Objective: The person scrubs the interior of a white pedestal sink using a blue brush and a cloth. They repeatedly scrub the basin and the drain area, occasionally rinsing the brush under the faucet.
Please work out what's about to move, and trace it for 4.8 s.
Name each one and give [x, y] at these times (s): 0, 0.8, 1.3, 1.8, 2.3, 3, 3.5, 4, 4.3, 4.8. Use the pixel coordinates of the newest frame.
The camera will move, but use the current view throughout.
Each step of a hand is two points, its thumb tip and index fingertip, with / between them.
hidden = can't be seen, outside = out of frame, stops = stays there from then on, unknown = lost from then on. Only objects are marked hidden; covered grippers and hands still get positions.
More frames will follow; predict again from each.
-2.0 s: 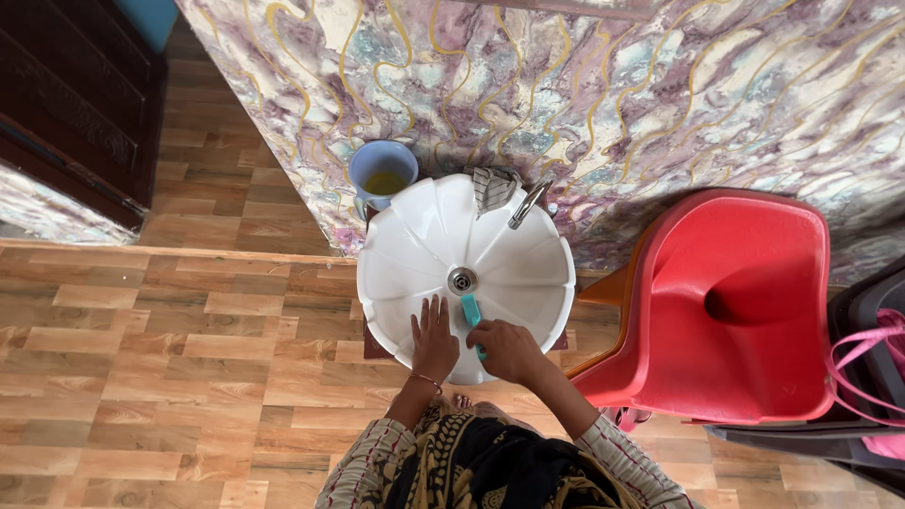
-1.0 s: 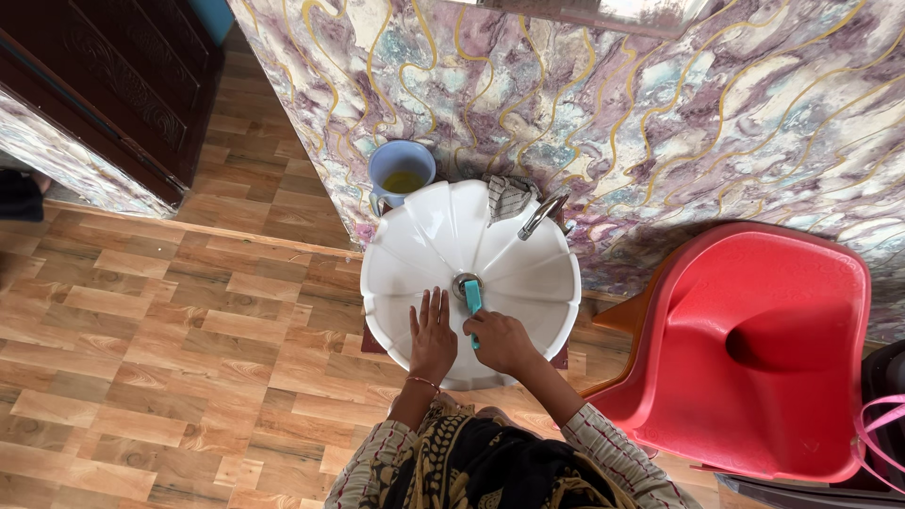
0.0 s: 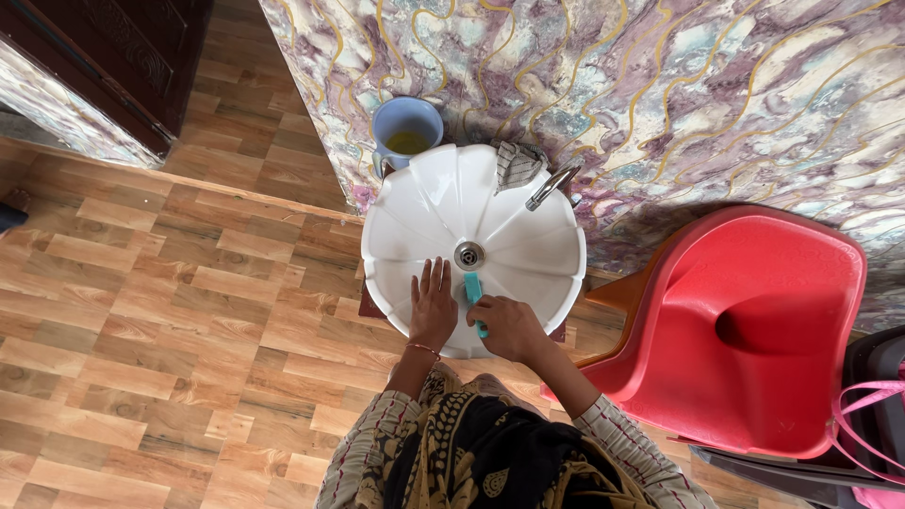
turquoise scrub brush: [477, 300] [483, 312] [478, 305] [469, 302] [456, 317] [438, 290] [444, 286] [452, 295] [463, 284] [471, 286]
left hand: [448, 298]/[444, 263] [448, 298]/[445, 264] [449, 296]/[443, 264] [436, 269]/[427, 249] [439, 279]/[433, 255] [453, 308]/[463, 296] [443, 309]/[452, 302] [442, 320]/[445, 318] [451, 309]/[455, 306] [456, 313]/[458, 309]
right hand: [488, 328]/[475, 322] [502, 331]/[488, 328] [494, 339]/[481, 327] [497, 329]/[480, 319] [473, 331]/[461, 323] [447, 317]/[438, 302] [437, 320]/[434, 305] [429, 330]/[429, 324] [433, 317]/[434, 313] [438, 318]/[439, 315]

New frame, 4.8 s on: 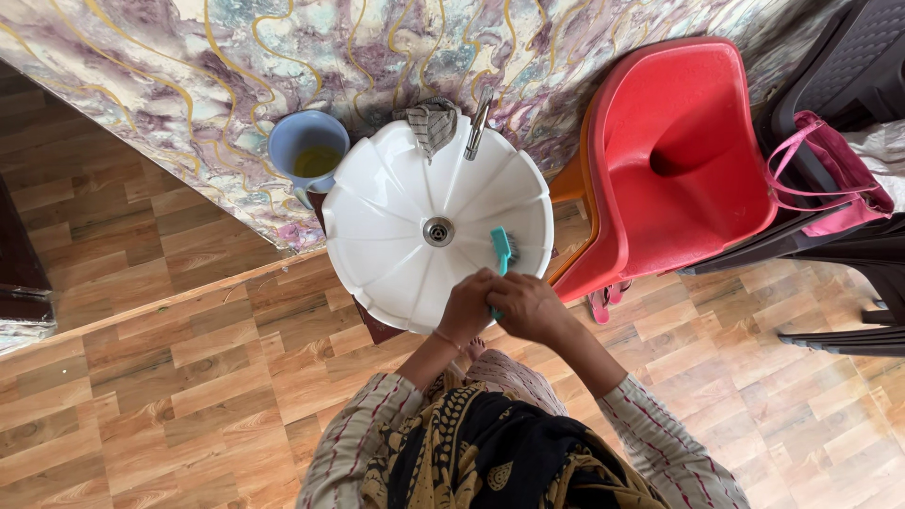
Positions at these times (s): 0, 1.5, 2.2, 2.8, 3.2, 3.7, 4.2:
turquoise scrub brush: [502, 264] [550, 237] [562, 239] [556, 210] [557, 207] [559, 206] [564, 219]
left hand: [500, 294]/[500, 291] [539, 272]/[544, 267] [558, 285]/[570, 273] [556, 256]/[567, 245] [557, 248]/[566, 238] [557, 247]/[567, 238] [560, 261]/[568, 255]
right hand: [497, 310]/[496, 307] [543, 292]/[545, 288] [570, 298]/[570, 292] [570, 274]/[571, 268] [570, 268]/[570, 261] [570, 266]/[569, 259] [574, 279]/[572, 273]

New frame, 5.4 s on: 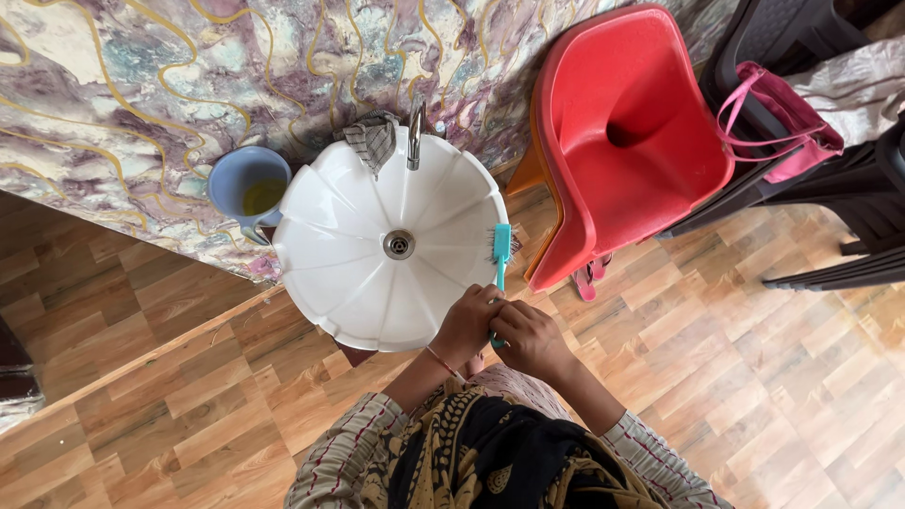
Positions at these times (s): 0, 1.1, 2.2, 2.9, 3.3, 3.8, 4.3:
turquoise scrub brush: [501, 270] [499, 282] [497, 292] [486, 303] [486, 293] [479, 271] [478, 235]
left hand: [495, 315]/[506, 309] [485, 320]/[492, 318] [481, 333]/[488, 329] [474, 341]/[478, 337] [474, 337]/[480, 331] [479, 311]/[483, 303] [488, 272]/[491, 262]
right hand: [501, 332]/[497, 326] [480, 344]/[480, 335] [474, 354]/[474, 342] [462, 369]/[462, 360] [466, 358]/[464, 349] [473, 333]/[472, 326] [490, 294]/[488, 287]

